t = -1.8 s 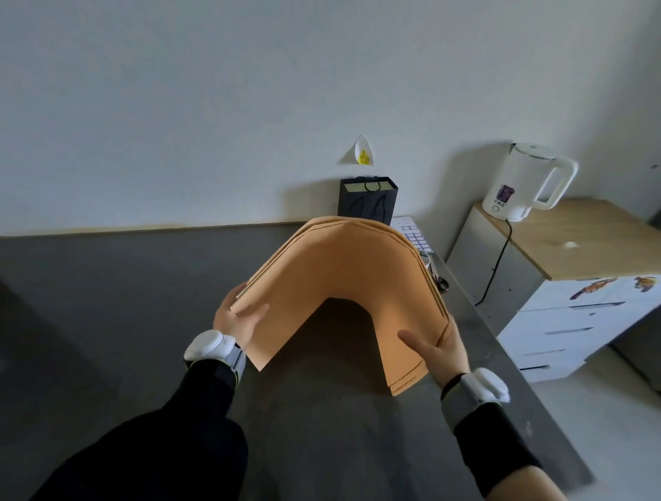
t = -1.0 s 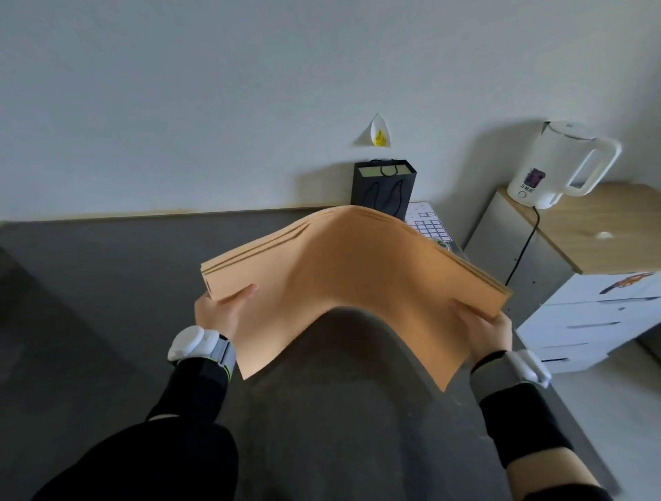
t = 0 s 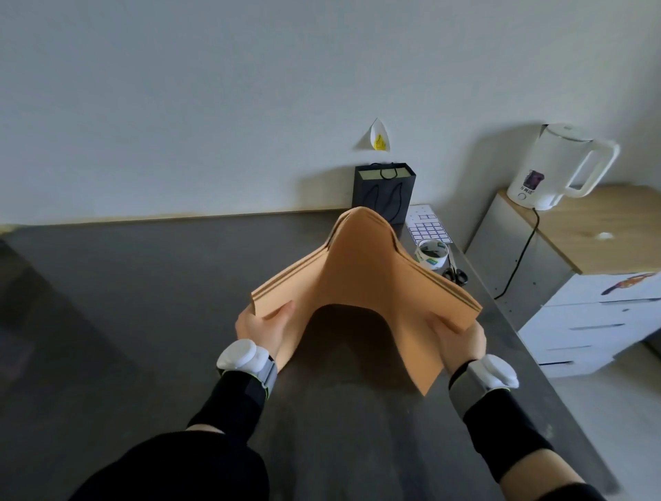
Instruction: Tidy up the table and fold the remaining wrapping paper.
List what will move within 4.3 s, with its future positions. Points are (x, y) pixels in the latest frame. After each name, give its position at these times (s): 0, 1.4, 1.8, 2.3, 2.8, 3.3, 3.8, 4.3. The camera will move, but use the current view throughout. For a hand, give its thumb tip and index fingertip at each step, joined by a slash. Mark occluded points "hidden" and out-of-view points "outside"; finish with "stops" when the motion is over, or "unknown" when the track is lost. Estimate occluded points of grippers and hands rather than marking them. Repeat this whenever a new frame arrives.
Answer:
green and orange wrapping paper sheets: (362, 264) (356, 299) (360, 305) (375, 357) (359, 349) (358, 355) (364, 351) (370, 356)
left hand: (290, 300)/(281, 298) (364, 399)/(366, 334) (337, 336)/(307, 299) (349, 349)/(328, 302) (314, 373)/(298, 300) (322, 378)/(304, 321) (289, 276)/(306, 272) (318, 375)/(316, 302)
right hand: (429, 311)/(431, 311) (322, 365)/(361, 348) (395, 335)/(396, 325) (414, 362)/(417, 336) (409, 355)/(413, 338) (403, 365)/(407, 349) (407, 364)/(411, 346) (414, 354)/(418, 342)

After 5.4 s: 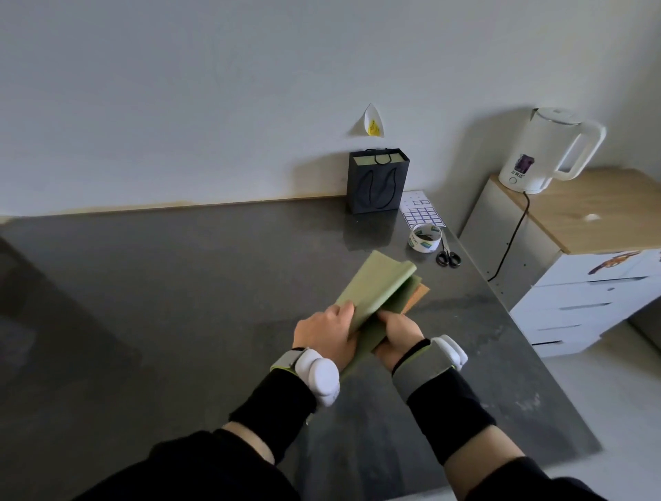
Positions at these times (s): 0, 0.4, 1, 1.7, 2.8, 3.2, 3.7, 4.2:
green and orange wrapping paper sheets: (374, 300) (358, 297) (312, 302) (328, 306) (317, 281) (308, 277) (334, 300) (351, 321)
left hand: (360, 324)/(347, 302) (343, 362)/(348, 316) (301, 297)/(306, 301) (281, 288)/(252, 229) (319, 300)/(297, 272) (308, 288)/(292, 275) (329, 317)/(316, 290) (345, 342)/(328, 310)
right hand: (372, 313)/(363, 306) (384, 287)/(363, 284) (338, 306)/(326, 281) (367, 310)/(368, 298) (334, 293)/(342, 275) (320, 290)/(330, 273) (341, 324)/(354, 297) (354, 352)/(362, 325)

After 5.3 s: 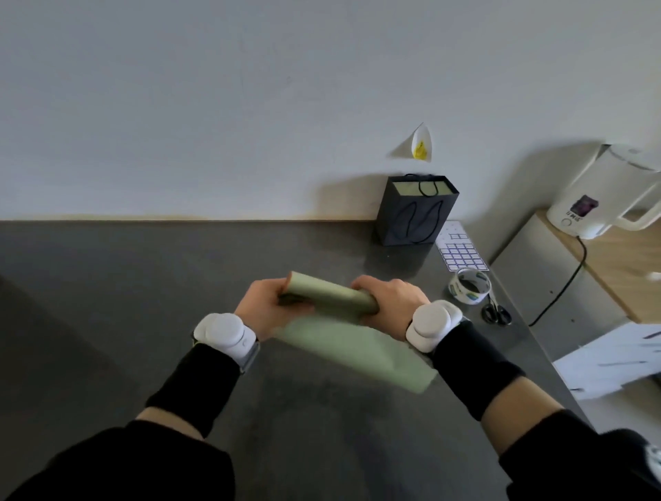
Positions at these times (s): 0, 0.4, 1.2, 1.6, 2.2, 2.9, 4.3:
green and orange wrapping paper sheets: (351, 331) (331, 302) (325, 233) (331, 237) (331, 237) (327, 221) (330, 221)
left hand: (312, 306)/(312, 296) (290, 284)/(287, 278) (300, 306)/(281, 293) (301, 304)/(281, 293) (301, 304)/(282, 293) (300, 297)/(282, 294) (301, 297)/(283, 295)
right hand: (355, 314)/(350, 292) (359, 288)/(355, 288) (347, 245)/(337, 229) (353, 266)/(348, 227) (324, 251)/(327, 266) (317, 221)/(316, 230) (347, 239)/(332, 214)

